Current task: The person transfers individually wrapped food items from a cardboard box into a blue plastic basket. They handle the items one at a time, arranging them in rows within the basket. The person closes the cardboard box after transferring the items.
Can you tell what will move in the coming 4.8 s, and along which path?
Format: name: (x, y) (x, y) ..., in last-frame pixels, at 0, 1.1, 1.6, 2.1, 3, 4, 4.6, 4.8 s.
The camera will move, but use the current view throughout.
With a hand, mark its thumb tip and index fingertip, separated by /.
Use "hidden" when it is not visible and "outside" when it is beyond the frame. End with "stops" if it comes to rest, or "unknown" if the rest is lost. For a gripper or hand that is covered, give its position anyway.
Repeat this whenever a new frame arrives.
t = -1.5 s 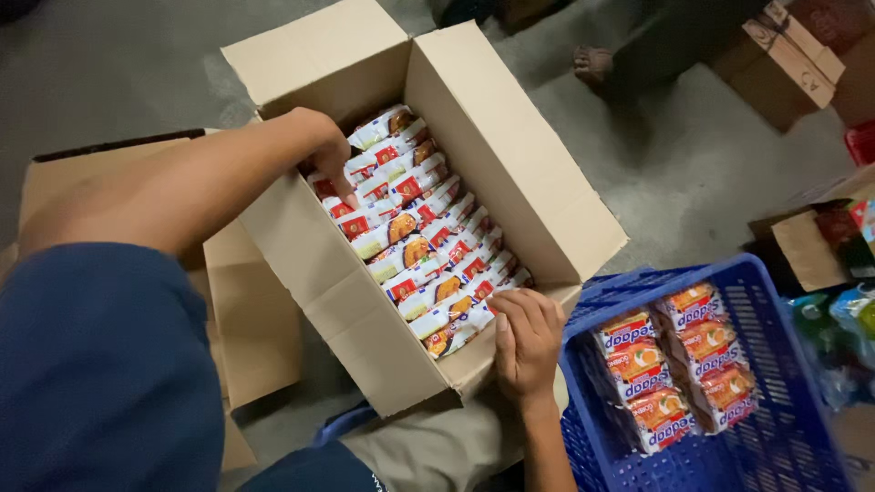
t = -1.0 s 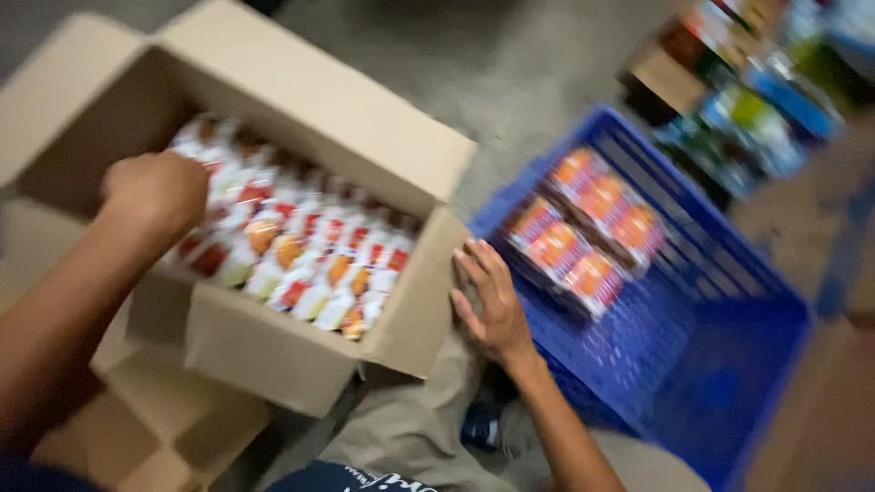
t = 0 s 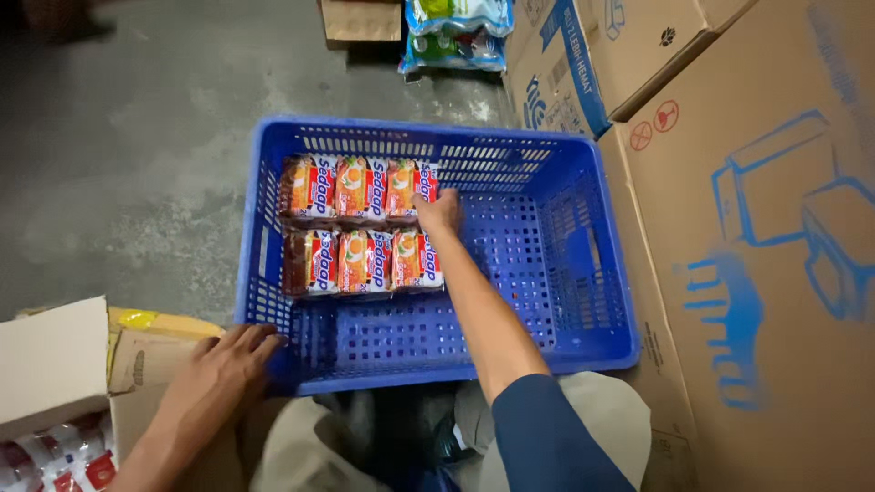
Sedaap instant noodle packet: (410, 187) outside outside outside outside outside stops
left hand: (264, 370)/(281, 344) outside/(9, 459) outside outside outside outside (96, 485)/(73, 454) (212, 416)/(211, 380)
right hand: (414, 195)/(436, 196) (77, 476)/outside outside outside outside outside outside (327, 367)/(318, 354)

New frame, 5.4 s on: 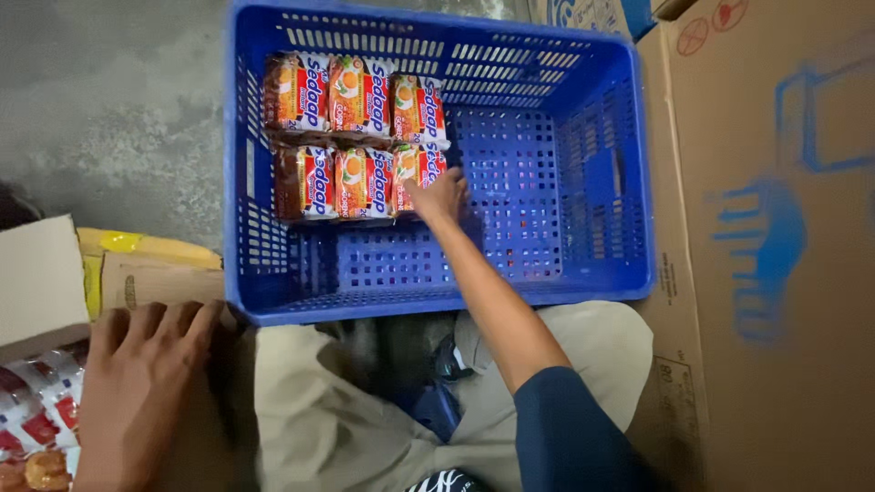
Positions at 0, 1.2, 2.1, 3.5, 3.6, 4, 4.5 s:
Sedaap instant noodle packet: (418, 178) outside (59, 397) (52, 415) stops
left hand: (197, 345)/(214, 299) outside (45, 373)/(99, 368) outside outside (221, 398)/(225, 359) (207, 402)/(232, 362)
right hand: (404, 182)/(456, 173) outside (130, 439)/(126, 364) (317, 301)/(306, 282) (362, 260)/(358, 247) (400, 143)/(401, 147) (345, 115)/(385, 111)

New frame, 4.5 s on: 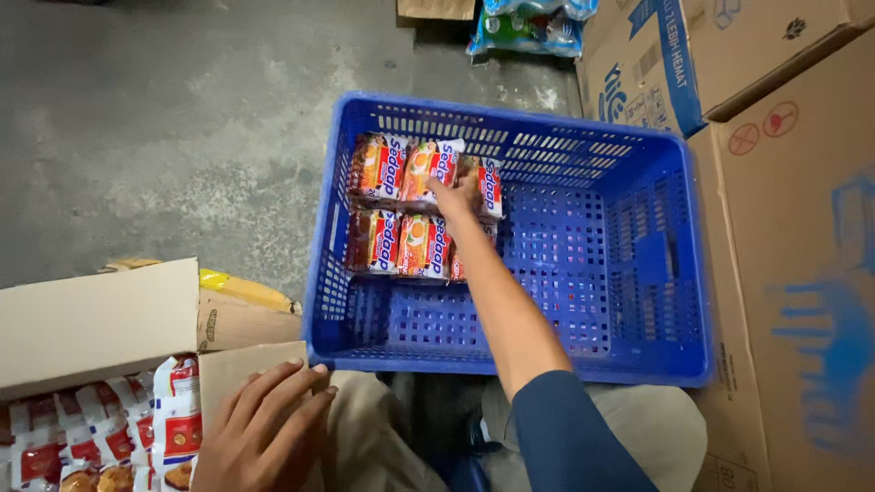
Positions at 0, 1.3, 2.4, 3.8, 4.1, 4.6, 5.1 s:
Sedaap instant noodle packet: (431, 172) outside (159, 398) (112, 433) (119, 434) (130, 437) (130, 437)
left hand: (307, 423)/(330, 389) outside (125, 397)/(170, 397) (66, 472)/(49, 415) (199, 442)/(122, 392) (339, 445)/(346, 395) (363, 409)/(365, 375)
right hand: (428, 179)/(460, 176) (192, 490)/(153, 457) (197, 488)/(164, 436) (227, 466)/(199, 426) (263, 438)/(244, 398) (451, 305)/(448, 286) (434, 193)/(432, 190)

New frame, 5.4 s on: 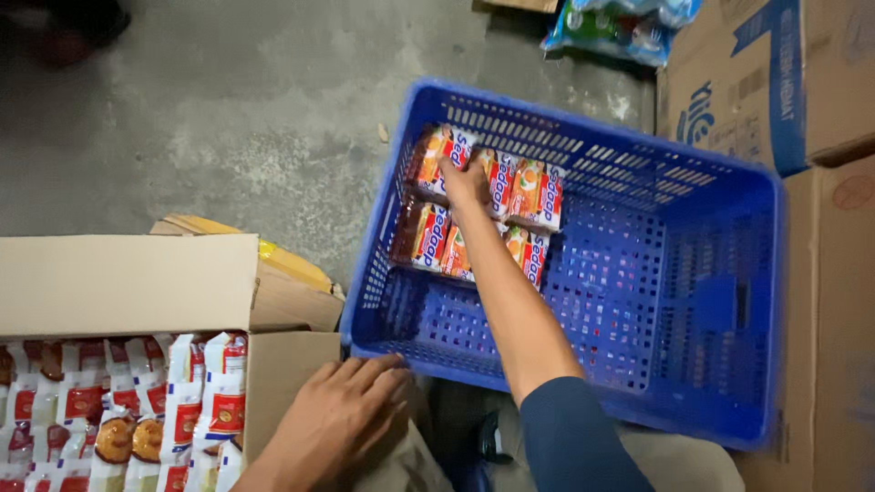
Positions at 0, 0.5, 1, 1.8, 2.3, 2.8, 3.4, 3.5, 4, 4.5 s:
Sedaap instant noodle packet: (444, 161) (435, 171) (246, 374) (75, 395) (164, 364) (163, 362) (124, 397) (133, 387) stops
left hand: (404, 406)/(407, 379) (406, 410)/(411, 387) (183, 404)/(276, 346) (68, 428)/(79, 402) (133, 383)/(164, 369) (103, 377)/(162, 354) (11, 392)/(118, 359) (73, 386)/(144, 371) (364, 439)/(373, 383) (364, 394)/(405, 360)
right hand: (442, 154)/(456, 167) (431, 180)/(460, 172) (263, 393)/(256, 377) (214, 446)/(209, 398) (220, 440)/(216, 388) (224, 453)/(223, 379) (309, 437)/(310, 362) (346, 413)/(348, 350) (533, 277)/(533, 273) (531, 195)/(537, 204)

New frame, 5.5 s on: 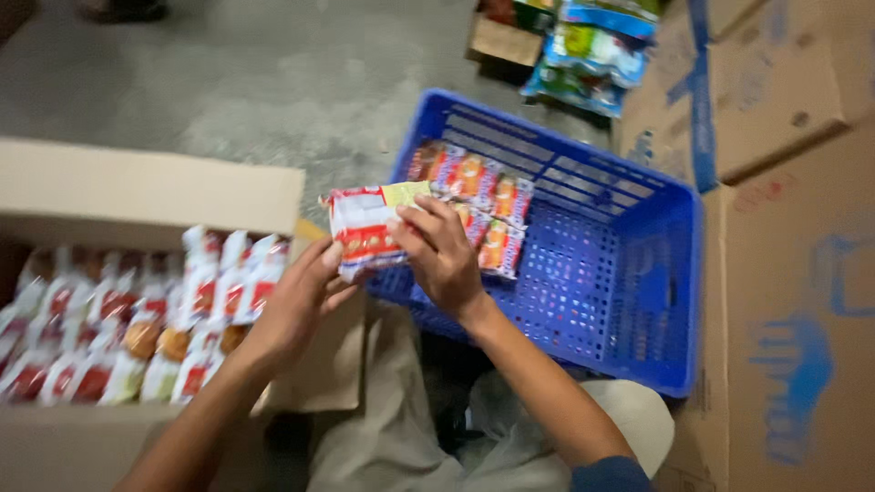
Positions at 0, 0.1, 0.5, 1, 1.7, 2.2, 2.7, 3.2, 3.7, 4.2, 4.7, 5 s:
Sedaap instant noodle packet: (376, 228) (327, 254) (69, 291) (152, 259) (179, 272) (175, 259) (136, 286) stops
Sedaap instant noodle packet: (459, 232) (459, 232) (459, 232) (459, 232) (459, 232) (459, 232) (459, 232) (459, 232) (457, 232) (461, 233) (384, 227) (249, 280)
left hand: (340, 250)/(351, 230) (310, 247)/(332, 229) (97, 295)/(70, 276) (180, 274)/(151, 256) (165, 250)/(192, 273) (170, 246)/(186, 259) (198, 279)/(152, 255) (337, 329)/(399, 275) (354, 332)/(388, 299) (362, 334)/(393, 296) (339, 240)/(352, 232) (261, 292)/(258, 280)
right hand: (399, 241)/(387, 226) (355, 267)/(336, 263) (237, 325)/(209, 294) (268, 318)/(243, 293) (267, 319)/(251, 290) (271, 323)/(264, 282) (349, 321)/(346, 284) (506, 260)/(503, 262) (459, 222)/(481, 239) (457, 232)/(480, 232) (392, 251)/(405, 236) (278, 317)/(264, 304)

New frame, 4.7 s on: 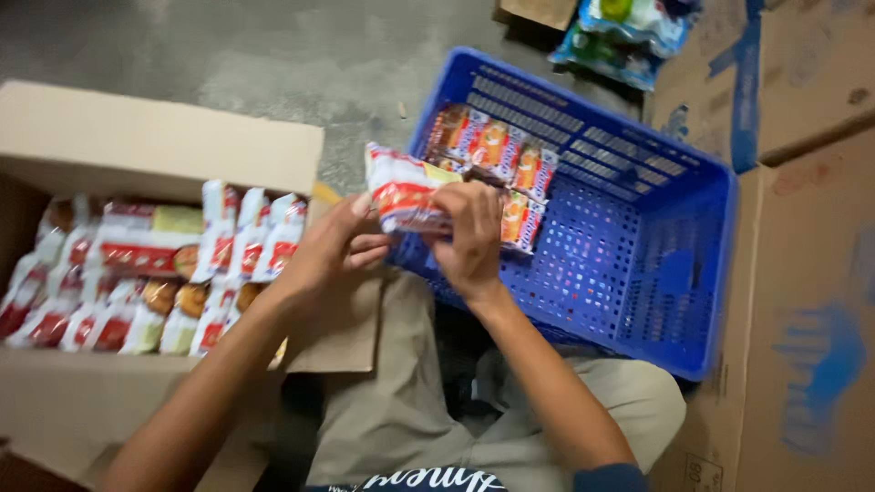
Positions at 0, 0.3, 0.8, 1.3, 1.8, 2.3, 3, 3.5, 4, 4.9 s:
Sedaap instant noodle packet: (146, 242) (146, 242) (146, 242) (146, 242) (146, 242) (146, 242) (192, 229) (184, 227) (192, 219) (207, 206)
Sedaap instant noodle packet: (410, 191) (271, 239) (199, 301) (293, 302) (282, 308) (270, 326) stops
left hand: (365, 202)/(376, 195) (285, 251)/(282, 238) (208, 328)/(186, 295) (310, 313)/(277, 305) (306, 329)/(263, 333) (125, 281)/(167, 327) (191, 229)/(150, 251) (172, 195)/(188, 232) (199, 195)/(197, 235) (224, 192)/(183, 208)
right hand: (417, 216)/(432, 201) (301, 277)/(288, 264) (305, 281)/(306, 244) (325, 278)/(328, 245) (315, 286)/(325, 237) (320, 287)/(330, 239) (316, 290)/(330, 243) (316, 290)/(327, 244) (319, 288)/(326, 246) (317, 293)/(325, 252)

